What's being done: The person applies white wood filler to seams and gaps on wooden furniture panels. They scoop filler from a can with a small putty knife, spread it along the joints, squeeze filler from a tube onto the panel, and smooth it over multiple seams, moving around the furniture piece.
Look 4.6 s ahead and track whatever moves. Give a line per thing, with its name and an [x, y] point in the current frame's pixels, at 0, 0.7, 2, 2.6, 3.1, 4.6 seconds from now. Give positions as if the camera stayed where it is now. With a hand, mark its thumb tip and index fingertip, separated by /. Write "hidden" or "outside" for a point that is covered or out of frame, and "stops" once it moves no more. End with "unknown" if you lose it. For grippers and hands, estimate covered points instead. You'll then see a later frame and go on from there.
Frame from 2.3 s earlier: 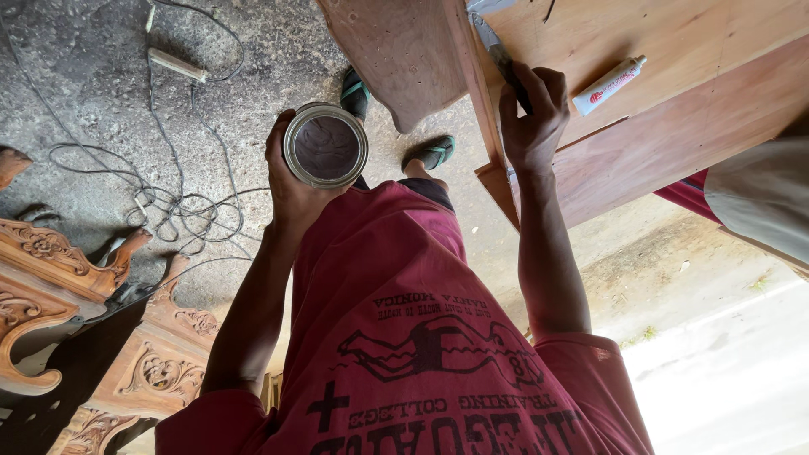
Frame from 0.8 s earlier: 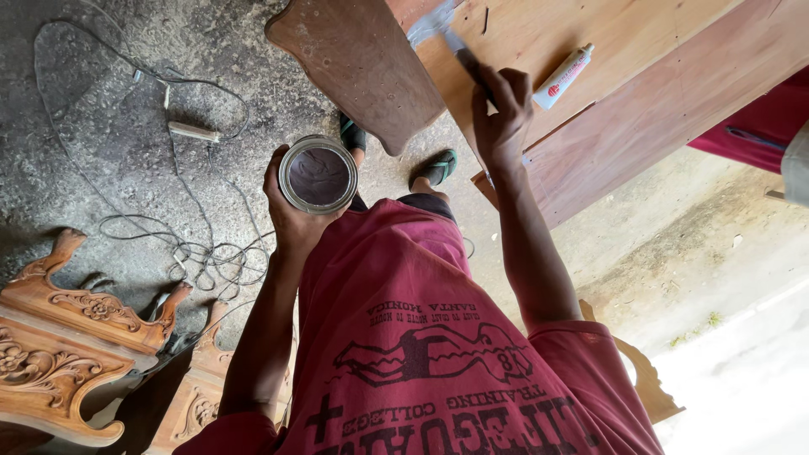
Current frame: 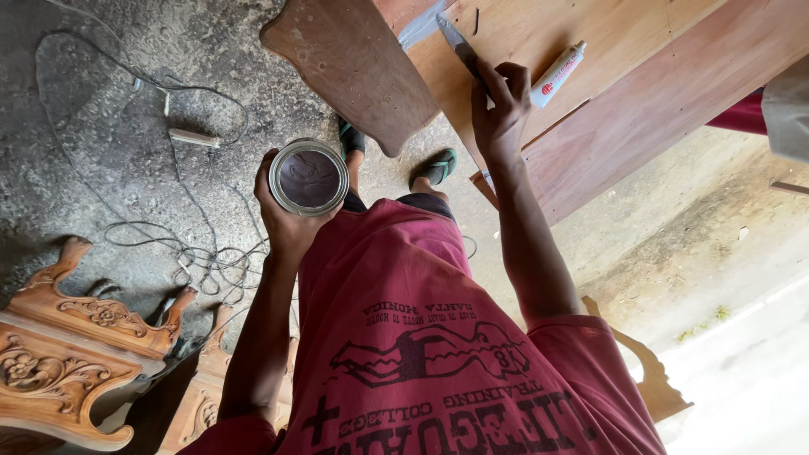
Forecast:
open can of grey filler with red and white label: [308, 178] [324, 175] [489, 101] [542, 153] [534, 138] [441, 107]
small knife with black handle: [464, 52] [467, 40] [611, 122] [599, 202] [591, 196] [583, 194]
left hand: [343, 201]/[264, 164] [357, 197]/[283, 158] [489, 140]/[471, 55] [520, 172]/[567, 131] [514, 162]/[546, 104] [443, 143]/[433, 86]
right hand: [491, 75]/[491, 56] [480, 64]/[486, 42] [594, 144]/[612, 121] [609, 225]/[613, 214] [601, 218]/[609, 203] [581, 211]/[590, 202]

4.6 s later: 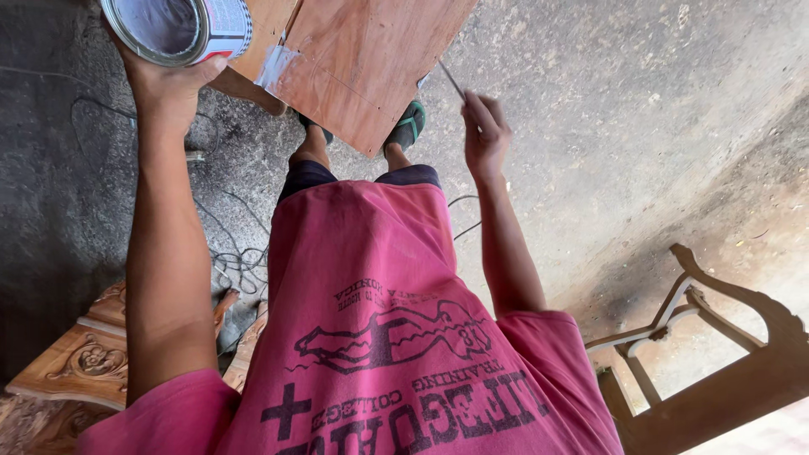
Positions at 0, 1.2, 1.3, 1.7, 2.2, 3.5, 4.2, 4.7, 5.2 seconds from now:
open can of grey filler with red and white label: [177, 25] [209, 63] [213, 65] [232, 52] [244, 44] [227, 17] [248, 10] outside [266, 22]
small knife with black handle: [456, 86] [467, 96] [453, 118] [361, 85] [341, 84] [390, 95] [280, 19] [278, 4] [313, 28]
left hand: [222, 69]/[138, 2] [231, 72]/[215, 59] [235, 68]/[216, 51] [264, 71]/[205, 33] [281, 78]/[195, 22] [281, 70]/outside [276, 45]/outside [266, 28]/outside [293, 54]/outside
right hand: [467, 109]/[468, 93] [486, 113]/[478, 103] [478, 122]/[469, 113] [395, 107]/[384, 91] [364, 119]/[352, 94] [407, 129]/[401, 108] [297, 18]/[289, 16] [301, 13]/[290, 2] [318, 39]/[319, 36]

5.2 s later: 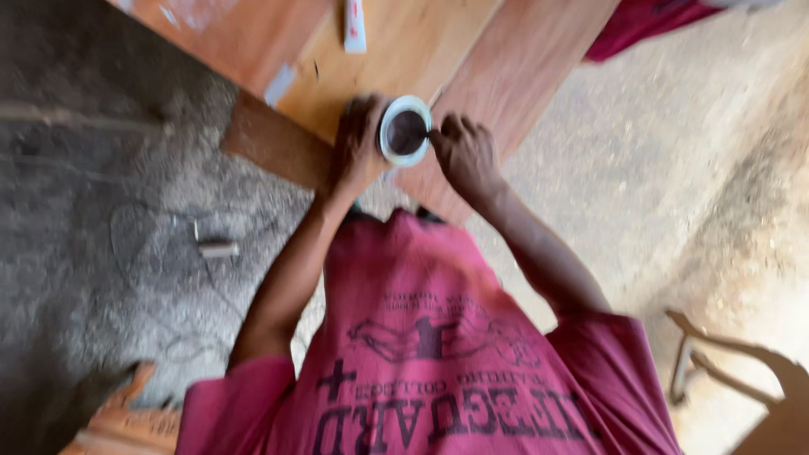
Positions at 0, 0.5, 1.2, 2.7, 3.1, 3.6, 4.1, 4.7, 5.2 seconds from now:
open can of grey filler with red and white label: [401, 130] [400, 124] [397, 113] [387, 116] [388, 116] [399, 129] [409, 133] [406, 125] [404, 120]
small knife with black handle: [431, 134] [429, 139] [431, 130] [460, 160] [470, 158] [459, 143] [435, 144] [441, 138] [440, 132]
left hand: [409, 151]/[388, 100] [409, 148]/[380, 93] [413, 138]/[375, 86] [397, 144]/[355, 87] [403, 139]/[357, 86] [406, 154]/[379, 96] [414, 160]/[396, 102] [414, 148]/[383, 92] [418, 142]/[382, 87]
right hand: [435, 141]/[434, 139] [437, 150]/[434, 136] [446, 146]/[442, 136] [467, 185]/[467, 169] [489, 187]/[484, 168] [487, 159]/[478, 152] [445, 147]/[440, 146] [459, 151]/[453, 141] [453, 147]/[449, 142]

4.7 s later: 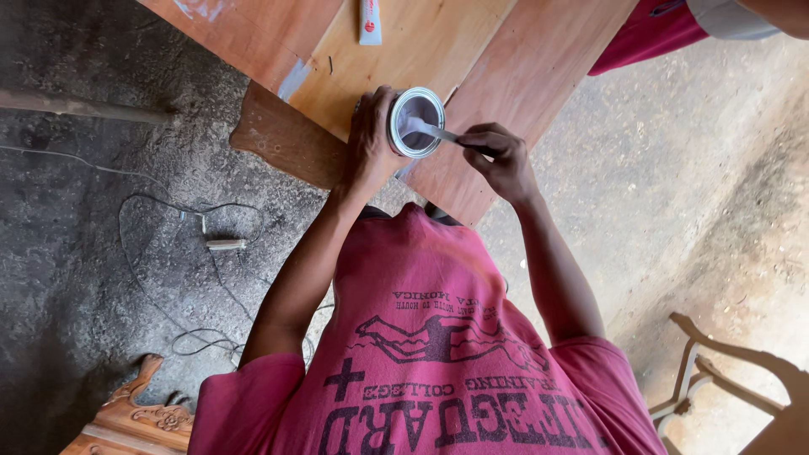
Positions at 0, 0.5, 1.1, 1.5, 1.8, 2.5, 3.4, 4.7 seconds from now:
open can of grey filler with red and white label: [413, 123] [412, 120] [426, 115] [419, 116] [415, 116] [411, 113] [419, 132] [380, 130]
small knife with black handle: [449, 136] [448, 131] [456, 131] [501, 145] [490, 156] [490, 157] [449, 137] [441, 108]
left hand: [421, 146]/[391, 89] [426, 141]/[389, 84] [431, 139]/[398, 78] [428, 140]/[390, 84] [422, 140]/[385, 81] [420, 140]/[380, 82] [423, 157]/[416, 99] [407, 135]/[377, 95]
right hand: [468, 150]/[462, 140] [461, 147]/[457, 141] [469, 150]/[464, 143] [513, 170]/[510, 158] [503, 173]/[501, 163] [507, 190]/[497, 166] [455, 142]/[463, 148] [457, 130]/[453, 121]

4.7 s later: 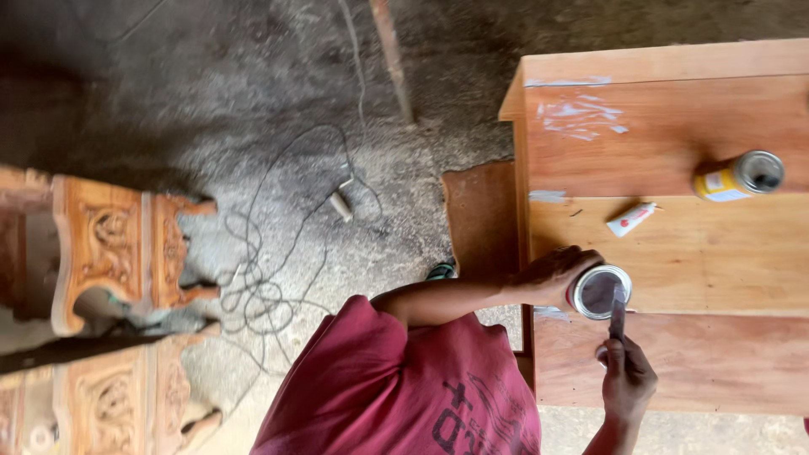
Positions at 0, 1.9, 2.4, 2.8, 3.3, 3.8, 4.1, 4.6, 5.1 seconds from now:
open can of grey filler with red and white label: [598, 291] [646, 172] [646, 172] [649, 158] [615, 246] [628, 337] [625, 347] [638, 351] [644, 355]
small knife with black handle: [617, 318] [603, 399] outside outside outside [648, 364] [650, 381] [647, 400] [657, 413]
left hand: [585, 308]/[602, 269] [630, 226]/[635, 190] [585, 182]/[568, 152] [632, 180]/[617, 124] [594, 281]/[605, 225] [585, 342]/[639, 310] [586, 350]/[643, 322] [602, 361]/[655, 320] [614, 371]/[662, 323]
right hand: [612, 343]/[614, 334] [593, 427]/[605, 409] outside outside outside [646, 386]/[651, 382] [647, 399]/[648, 391] [647, 421]/[658, 415] [654, 432]/[654, 422]

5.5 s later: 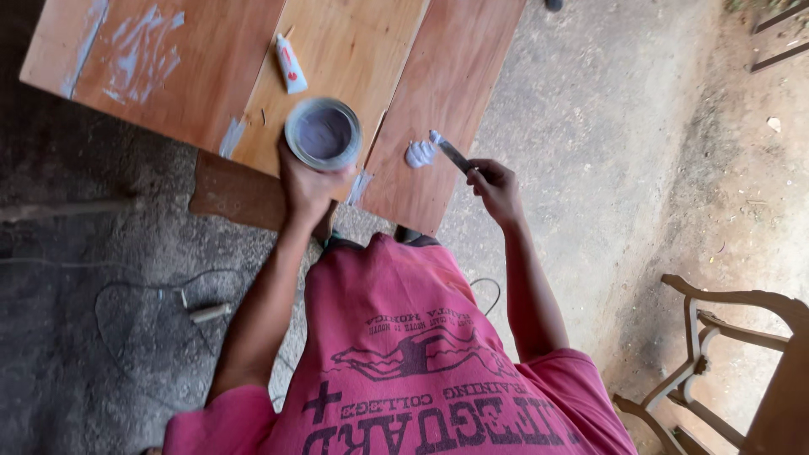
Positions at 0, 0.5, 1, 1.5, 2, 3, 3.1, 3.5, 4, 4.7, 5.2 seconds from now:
open can of grey filler with red and white label: [324, 134] [172, 44] [217, 38] [213, 48] hidden hidden hidden hidden hidden hidden hidden
small knife with black handle: [455, 155] [449, 163] [456, 179] [486, 171] [467, 147] [495, 163] [497, 159] [489, 162] [466, 159] [495, 150] [490, 149]
small white tube with red print: [291, 64] [291, 64] [291, 64] [291, 60] [317, 171] [353, 236] [358, 230] [361, 234] [362, 234] [354, 246] [354, 240]
left hand: [352, 160]/[297, 120] [214, 49]/[115, 25] [251, 54]/[179, 52] [305, 70]/[271, 49] [327, 185]/[314, 183] [362, 249]/[352, 244] [367, 245]/[357, 241] [370, 247]/[361, 242] [375, 246]/[366, 243] [366, 251]/[360, 253] [364, 244]/[359, 243]
right hand: [472, 171]/[468, 166] [461, 181]/[456, 172] [472, 196]/[459, 177] [498, 191]/[491, 176] [476, 167]/[472, 154] [511, 175]/[502, 165] [519, 167]/[511, 159] [514, 161]/[505, 157] [490, 163]/[481, 156] [522, 149]/[512, 145] [494, 158]/[491, 153]

